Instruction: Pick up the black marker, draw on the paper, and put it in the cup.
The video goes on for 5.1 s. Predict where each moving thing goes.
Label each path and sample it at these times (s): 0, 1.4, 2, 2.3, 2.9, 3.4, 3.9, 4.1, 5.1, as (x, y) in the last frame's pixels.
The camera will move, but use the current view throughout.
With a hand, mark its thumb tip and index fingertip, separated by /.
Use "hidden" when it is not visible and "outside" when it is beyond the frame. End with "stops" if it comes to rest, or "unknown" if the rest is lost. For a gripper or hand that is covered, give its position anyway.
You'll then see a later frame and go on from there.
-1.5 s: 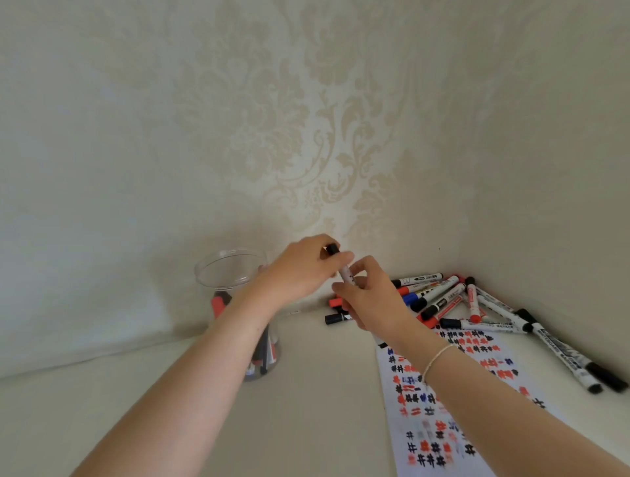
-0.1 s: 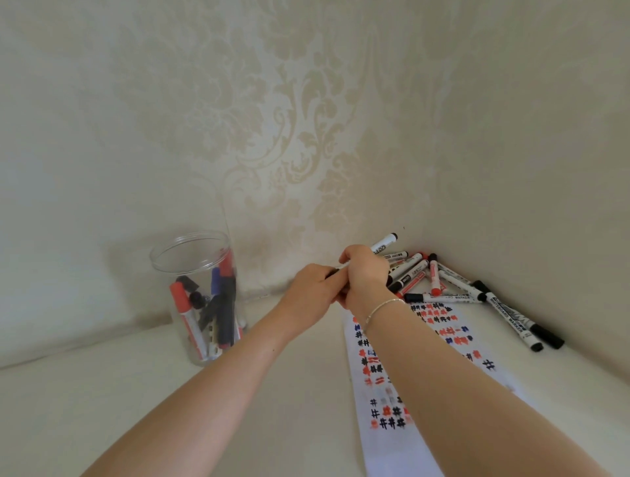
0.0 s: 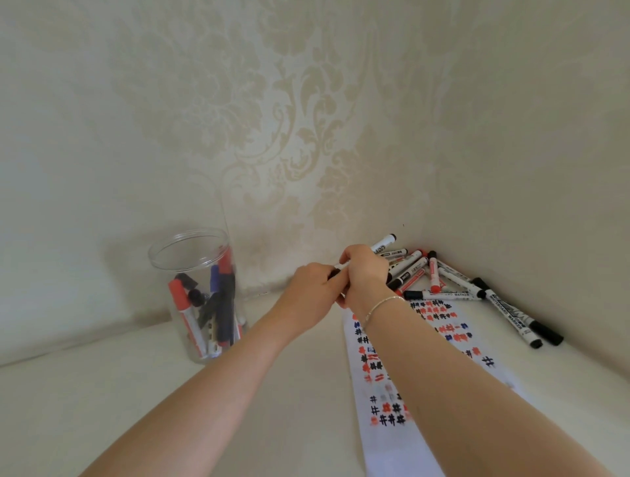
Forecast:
black-capped white marker with barcode: (362, 255) (457, 360) (459, 359) (459, 358) (444, 301) (423, 304) (395, 295) (384, 284) (179, 188)
left hand: (346, 269)/(343, 304) (371, 329)/(348, 341) (370, 330)/(347, 341) (370, 329)/(347, 341) (376, 327)/(363, 329) (378, 328)/(367, 326) (376, 324)/(362, 332) (373, 323)/(356, 330) (152, 150)/(151, 169)
right hand: (341, 265)/(346, 260) (424, 371)/(441, 382) (425, 370)/(439, 381) (426, 370)/(443, 380) (406, 290)/(405, 295) (389, 298)/(393, 302) (374, 280)/(378, 289) (373, 282)/(377, 292) (311, 282)/(308, 275)

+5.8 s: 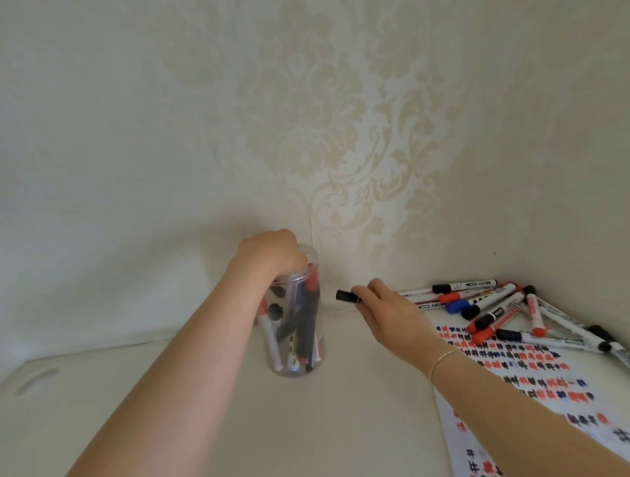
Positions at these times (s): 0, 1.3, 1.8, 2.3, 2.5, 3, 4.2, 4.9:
black-capped white marker with green label: (376, 303) (520, 329) (562, 302) (593, 400) (593, 421) (599, 423) (600, 430) (607, 427)
left hand: (292, 258)/(286, 262) (463, 325)/(462, 367) (428, 325)/(423, 343) (473, 348)/(457, 389) (473, 356)/(456, 397) (482, 362)/(457, 402) stops
right hand: (356, 304)/(352, 295) (464, 317)/(473, 333) (498, 305)/(507, 319) (524, 407)/(553, 418) (543, 432)/(579, 449) (549, 437)/(575, 451) stops

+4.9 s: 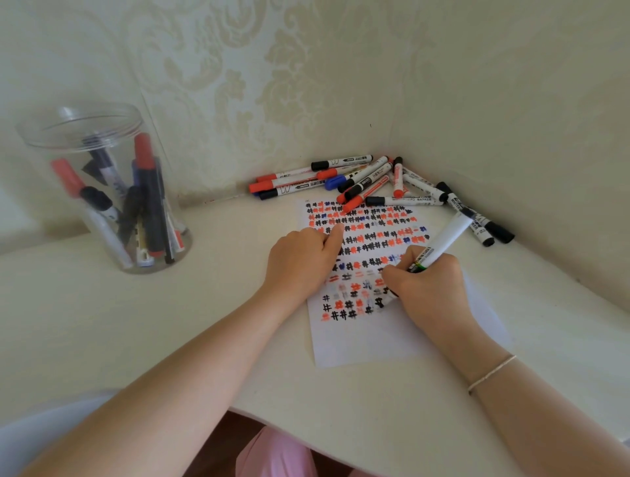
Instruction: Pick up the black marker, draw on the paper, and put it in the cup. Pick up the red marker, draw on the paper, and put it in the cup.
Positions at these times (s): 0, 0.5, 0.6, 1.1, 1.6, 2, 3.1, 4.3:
black-capped white marker with green label: (431, 254) (455, 240) (450, 231) (413, 218) (384, 216) (350, 216) (28, 58) (133, 175)
left hand: (341, 221)/(319, 262) (338, 216)/(323, 259) (339, 218)/(335, 252) (348, 220)/(347, 238) (340, 209)/(349, 242) (307, 202)/(310, 246) outside (247, 173)/(255, 164)
right hand: (388, 274)/(401, 277) (385, 233)/(406, 252) (380, 220)/(392, 234) (372, 206)/(375, 210) (355, 204)/(350, 213) (323, 206)/(313, 221) (273, 186)/(269, 168) (262, 208)/(254, 198)

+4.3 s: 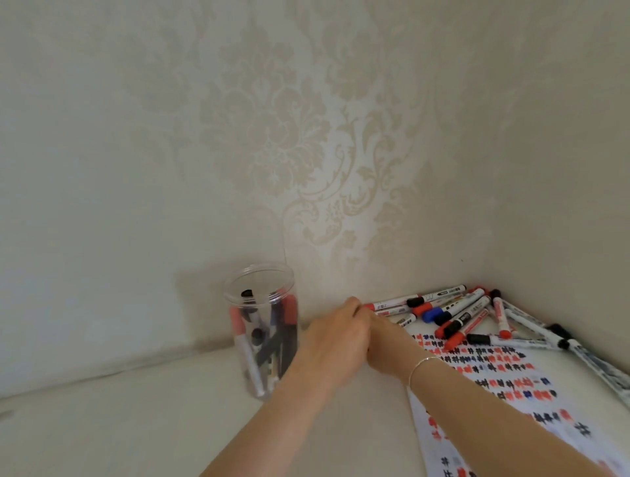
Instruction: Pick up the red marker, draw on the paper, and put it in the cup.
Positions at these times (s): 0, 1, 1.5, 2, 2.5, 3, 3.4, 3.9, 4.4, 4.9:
red-capped white marker: (379, 320) (424, 308) (423, 302) (478, 292) (512, 351) (572, 433) (576, 432) (575, 430) (574, 432) (583, 432)
left hand: (363, 317)/(368, 307) (415, 323)/(417, 347) (418, 314)/(420, 342) (383, 323)/(379, 345) (436, 360)/(431, 367) (442, 370)/(436, 379) stops
right hand: (364, 339)/(356, 327) (405, 313)/(408, 317) (399, 302)/(404, 308) (455, 294)/(462, 294) (477, 332)/(479, 352) (516, 424)/(538, 450) (533, 435)/(568, 459) (536, 439)/(567, 457) (533, 439)/(563, 458) (532, 421)/(562, 452)

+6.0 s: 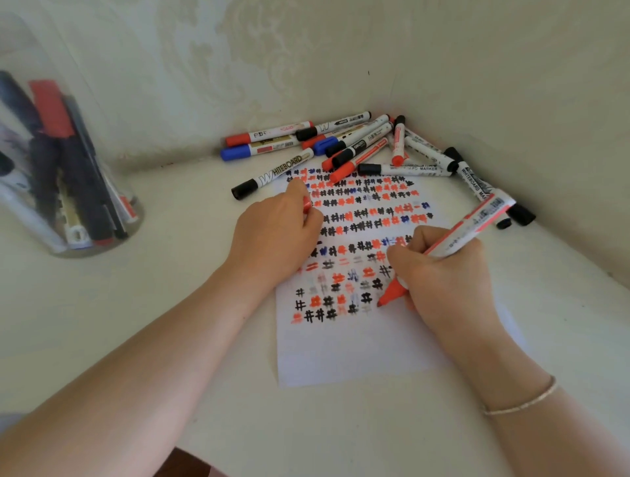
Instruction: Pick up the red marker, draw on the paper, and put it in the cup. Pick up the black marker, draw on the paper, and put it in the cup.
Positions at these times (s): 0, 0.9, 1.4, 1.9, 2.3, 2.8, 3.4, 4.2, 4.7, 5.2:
red-capped white marker: (446, 248) (445, 248) (443, 247) (458, 169) (415, 177) (358, 170) (297, 124) outside outside (8, 60)
black-capped whiteboard marker: (274, 173) (274, 173) (274, 173) (274, 173) (274, 173) (274, 173) (248, 158) (206, 133) (165, 96) (160, 93)
left hand: (314, 199)/(309, 207) (313, 200)/(308, 208) (315, 190)/(312, 206) (353, 216)/(339, 184) (353, 221)/(342, 192) (328, 168)/(332, 190) (269, 134)/(274, 152) outside outside outside
right hand: (395, 257)/(416, 274) (393, 262)/(414, 274) (399, 260)/(421, 276) (412, 145)/(407, 165) (378, 164)/(383, 171) (326, 170)/(327, 173) (268, 118)/(280, 128) (185, 144)/(169, 133) (163, 103)/(161, 85) (160, 92)/(153, 84)

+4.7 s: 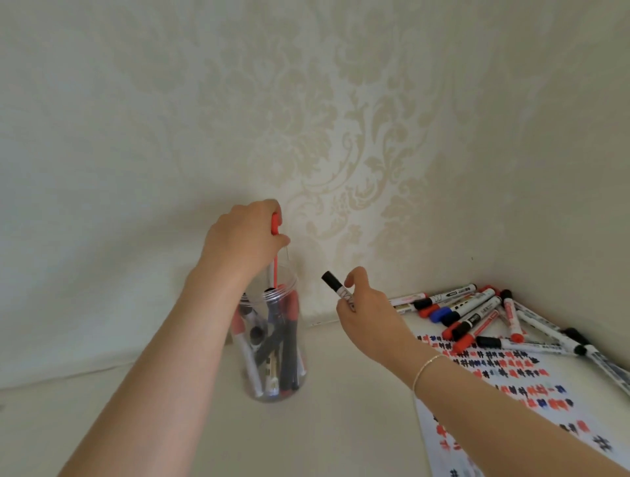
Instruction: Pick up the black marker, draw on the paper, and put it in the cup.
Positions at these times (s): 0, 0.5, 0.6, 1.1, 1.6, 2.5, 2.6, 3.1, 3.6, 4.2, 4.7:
red-capped white marker: (275, 251) (279, 284) (281, 278) (260, 310) (259, 326) stops
black-capped whiteboard marker: (350, 299) (351, 299) (352, 299) (351, 305) (388, 296) (428, 284) (439, 290) (501, 273) (601, 433) (618, 443) (611, 440)
left hand: (286, 236)/(279, 228) (292, 254)/(295, 250) (289, 249)/(288, 241) (261, 282)/(258, 292) (366, 259)/(339, 298) (388, 301)/(419, 310) (398, 306)/(430, 305) (380, 325)/(385, 349) (458, 358)/(451, 400) (458, 363)/(439, 406) (459, 363)/(437, 405)
right hand: (344, 299)/(344, 289) (347, 296)/(340, 288) (346, 297)/(340, 287) (347, 302)/(343, 291) (387, 290)/(387, 281) (385, 289)/(391, 316) (393, 297)/(395, 321) (441, 280)/(465, 291) (510, 423)/(532, 436) (561, 456)/(571, 465) (562, 452)/(576, 468)

